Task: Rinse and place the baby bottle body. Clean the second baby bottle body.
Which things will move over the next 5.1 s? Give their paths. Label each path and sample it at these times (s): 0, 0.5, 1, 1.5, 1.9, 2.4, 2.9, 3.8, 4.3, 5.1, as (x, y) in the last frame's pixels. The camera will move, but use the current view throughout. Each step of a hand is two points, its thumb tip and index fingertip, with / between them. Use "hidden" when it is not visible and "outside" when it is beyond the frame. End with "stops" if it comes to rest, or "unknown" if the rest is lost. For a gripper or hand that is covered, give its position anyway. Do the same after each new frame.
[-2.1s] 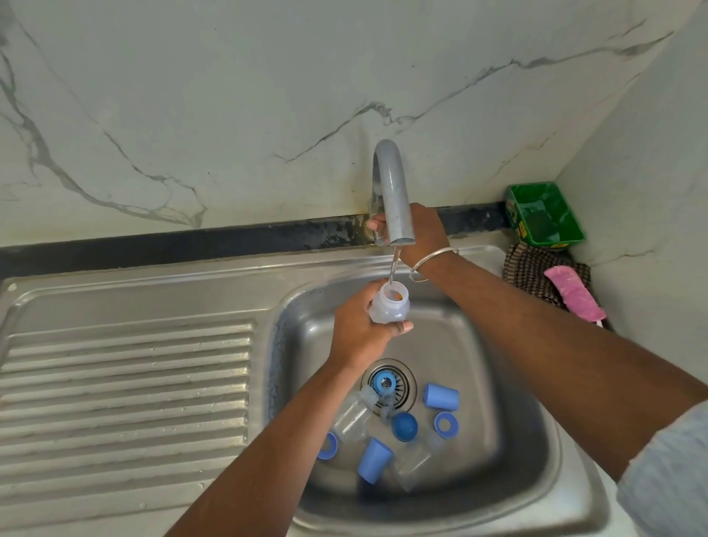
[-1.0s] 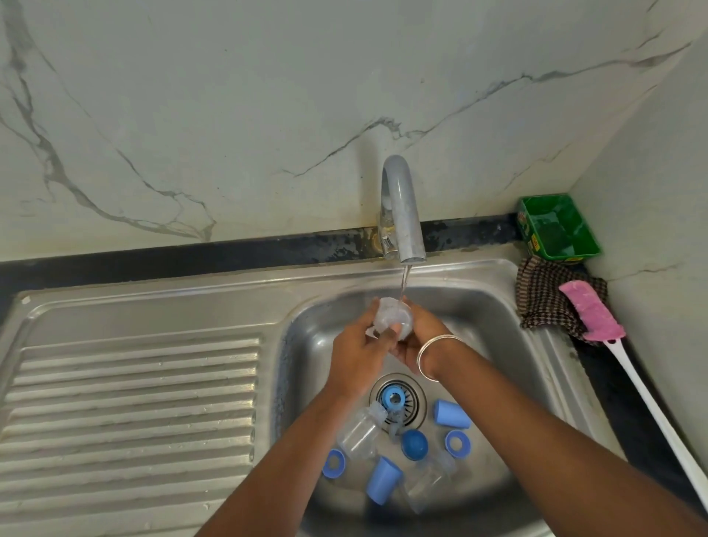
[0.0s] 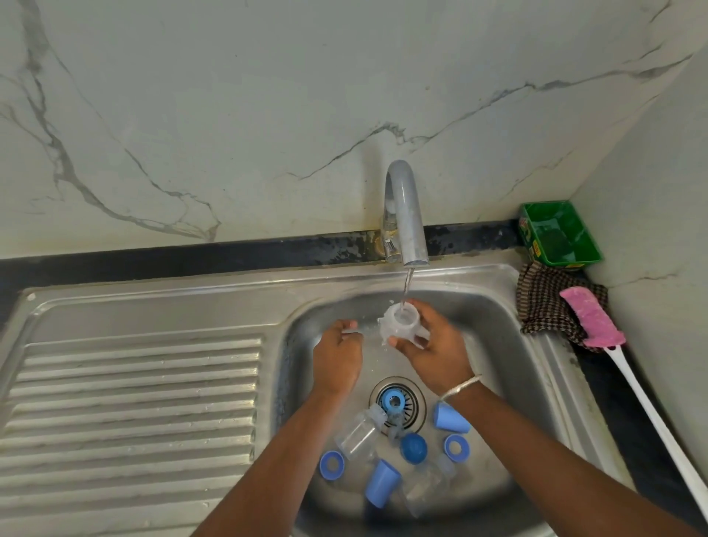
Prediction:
clear baby bottle body with cartoon print: (402, 324) (396, 334) (404, 324) (389, 326) (396, 328) (407, 387) (471, 379) (366, 477) outside outside
left hand: (356, 333)/(363, 327) (353, 334)/(360, 325) (384, 323)/(396, 319) (411, 347)/(393, 316) (401, 351)/(392, 314) (406, 354)/(400, 375) (395, 403)/(403, 403) (387, 498)/(373, 438) outside/(66, 525) outside
right hand: (389, 346)/(396, 309) (383, 347)/(391, 312) (391, 332)/(401, 308) (422, 268)/(421, 252) (390, 246)/(394, 244) (410, 365)/(406, 352) (455, 381)/(469, 363) (357, 440)/(385, 431) (128, 530)/(168, 470) (198, 504)/(212, 467)

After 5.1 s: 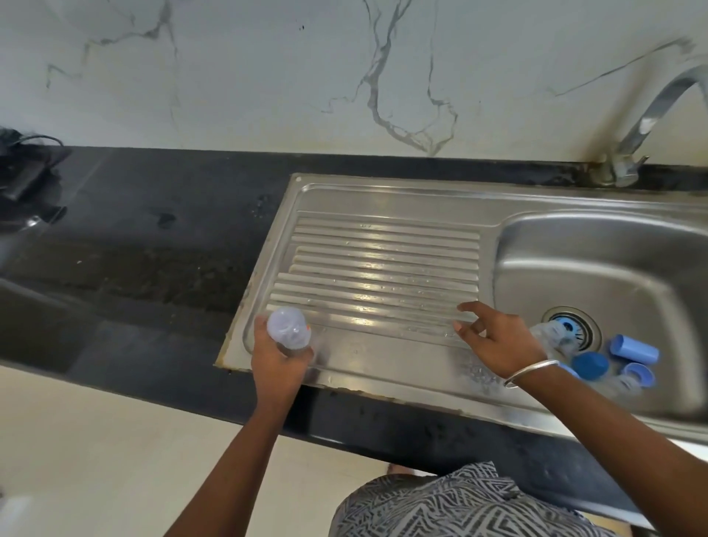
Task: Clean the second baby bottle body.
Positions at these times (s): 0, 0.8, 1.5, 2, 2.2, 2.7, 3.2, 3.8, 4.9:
plain clear baby bottle body: (550, 337) (555, 339) (529, 346) (556, 305) (589, 292) (602, 261) (617, 234) (618, 232) (597, 254)
chrome tap handle: (621, 169) (621, 169) (621, 169) (621, 169) (621, 169) (621, 169) (649, 171) hidden hidden
left hand: (314, 346)/(284, 318) (485, 335)/(479, 320) (543, 313)/(544, 304) (576, 301)/(564, 286) (597, 285)/(604, 284) (634, 274)/(608, 262) (642, 246)/(641, 218) (643, 246)/(644, 215) (618, 238)/(622, 241)
right hand: (455, 323)/(456, 307) (584, 338)/(575, 326) (549, 354)/(534, 328) (563, 310)/(554, 295) (595, 294)/(612, 272) (655, 203)/(654, 196) (648, 166)/(642, 171) (646, 162)/(649, 176) (610, 228)/(596, 240)

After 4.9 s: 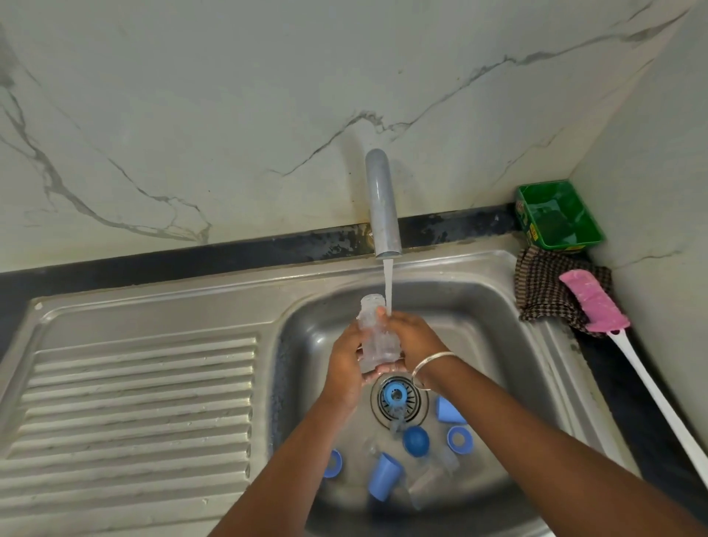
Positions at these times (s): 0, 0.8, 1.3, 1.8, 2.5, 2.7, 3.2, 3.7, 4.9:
plain clear baby bottle body: (377, 334) (381, 343) (400, 329) (386, 329) (390, 364) (384, 366) (423, 392) (447, 391) (413, 405)
pink sponge bottle brush with white handle: (594, 300) (594, 300) (594, 300) (594, 300) (594, 300) (594, 300) (594, 300) (594, 300) (504, 341)
left hand: (373, 330)/(385, 325) (353, 344)/(371, 336) (356, 361)/(368, 340) (403, 349)/(390, 323) (397, 337)/(390, 360) (392, 338)/(382, 362) (419, 369)/(429, 398) (456, 359)/(452, 372) (439, 401)/(430, 391)
right hand: (374, 311)/(369, 323) (369, 356)/(381, 329) (388, 343)/(398, 316) (390, 334)/(386, 317) (377, 237)/(384, 241) (382, 232)/(380, 245) (414, 363)/(414, 379) (437, 411)/(447, 364) (517, 379)/(510, 314)

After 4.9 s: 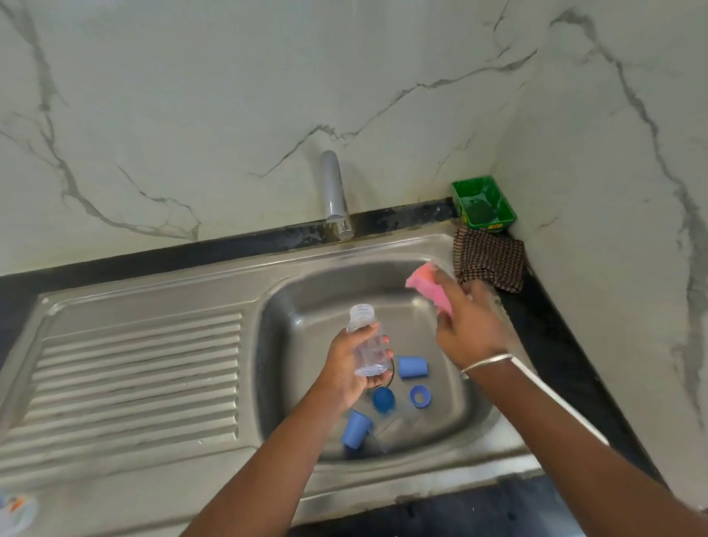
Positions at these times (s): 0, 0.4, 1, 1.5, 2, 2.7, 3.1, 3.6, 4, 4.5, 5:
plain clear baby bottle body: (367, 342) (346, 357) (333, 353) (335, 366) (353, 373) (349, 373) (336, 374) (347, 385) (326, 364) (348, 370) (331, 359)
pink sponge bottle brush with white handle: (434, 289) (366, 324) (346, 375) (344, 348) (350, 337) (360, 363) (353, 365) (345, 349) (349, 380) (347, 344) (344, 381)
left hand: (385, 333)/(382, 334) (326, 325)/(353, 338) (312, 335)/(345, 349) (324, 323)/(349, 344) (337, 344)/(364, 361) (328, 341)/(354, 351) (339, 341)/(354, 352) (341, 352)/(364, 361) (320, 341)/(340, 347) (337, 350)/(358, 354) (325, 334)/(343, 346)
right hand: (444, 317)/(435, 267) (369, 340)/(365, 297) (362, 391)/(338, 351) (353, 363)/(328, 332) (361, 355)/(340, 320) (366, 377)/(349, 344) (366, 381)/(340, 369) (357, 368)/(343, 327) (358, 395)/(334, 371) (359, 363)/(345, 324) (351, 393)/(333, 361)

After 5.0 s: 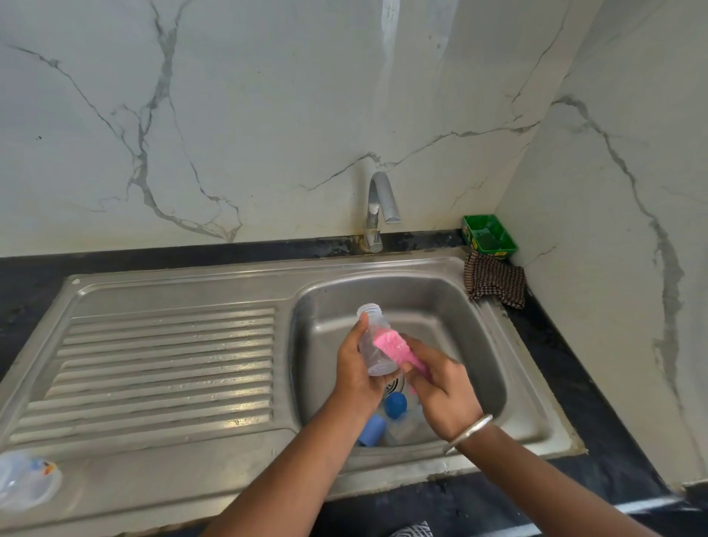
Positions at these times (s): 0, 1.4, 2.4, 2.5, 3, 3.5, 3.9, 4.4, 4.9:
plain clear baby bottle body: (376, 341) (379, 356) (397, 379) (405, 377) (430, 371) (423, 362) (408, 352) (414, 353) (411, 338)
pink sponge bottle brush with white handle: (398, 351) (393, 337) (404, 335) (412, 335) (429, 330) (426, 321) (422, 320) (417, 312) (439, 307)
left hand: (373, 317)/(387, 330) (362, 330)/(381, 345) (418, 369)/(407, 356) (425, 365)/(417, 352) (452, 358)/(448, 345) (436, 343)/(436, 335) (432, 347)/(422, 331) (438, 332)/(425, 328) (423, 328)/(423, 323)
right hand: (405, 362)/(389, 334) (403, 350)/(389, 318) (421, 348)/(400, 318) (431, 348)/(412, 317) (446, 346)/(426, 319) (440, 338)/(419, 310) (440, 338)/(422, 308) (434, 327)/(416, 297) (444, 317)/(430, 289)

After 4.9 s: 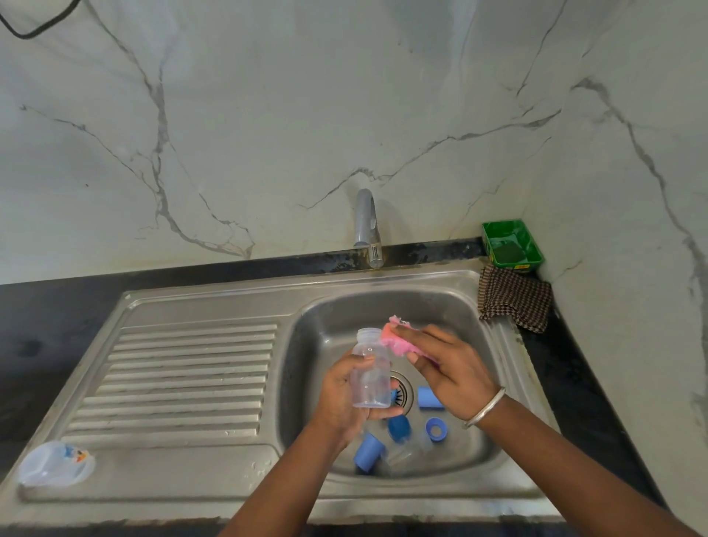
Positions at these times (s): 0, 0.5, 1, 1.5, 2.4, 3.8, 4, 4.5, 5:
plain clear baby bottle body: (371, 371) (381, 389) (370, 375) (372, 378) (341, 390) (267, 419) (265, 425) (275, 391) (282, 409)
pink sponge bottle brush with white handle: (402, 340) (405, 353) (414, 355) (408, 363) (364, 392) (261, 422) (266, 426) (281, 388) (275, 412)
left hand: (379, 363)/(392, 353) (392, 406)/(369, 374) (381, 401)/(362, 366) (387, 405)/(366, 368) (346, 411)/(337, 378) (267, 440)/(282, 409) (270, 449)/(280, 416) (279, 415)/(275, 383) (282, 444)/(283, 401)
right hand: (409, 351)/(391, 320) (410, 363)/(392, 341) (422, 359)/(402, 339) (395, 360)/(394, 360) (388, 402)/(372, 383) (328, 397)/(322, 388) (331, 395)/(324, 387) (338, 401)/(335, 419) (325, 406)/(315, 396)

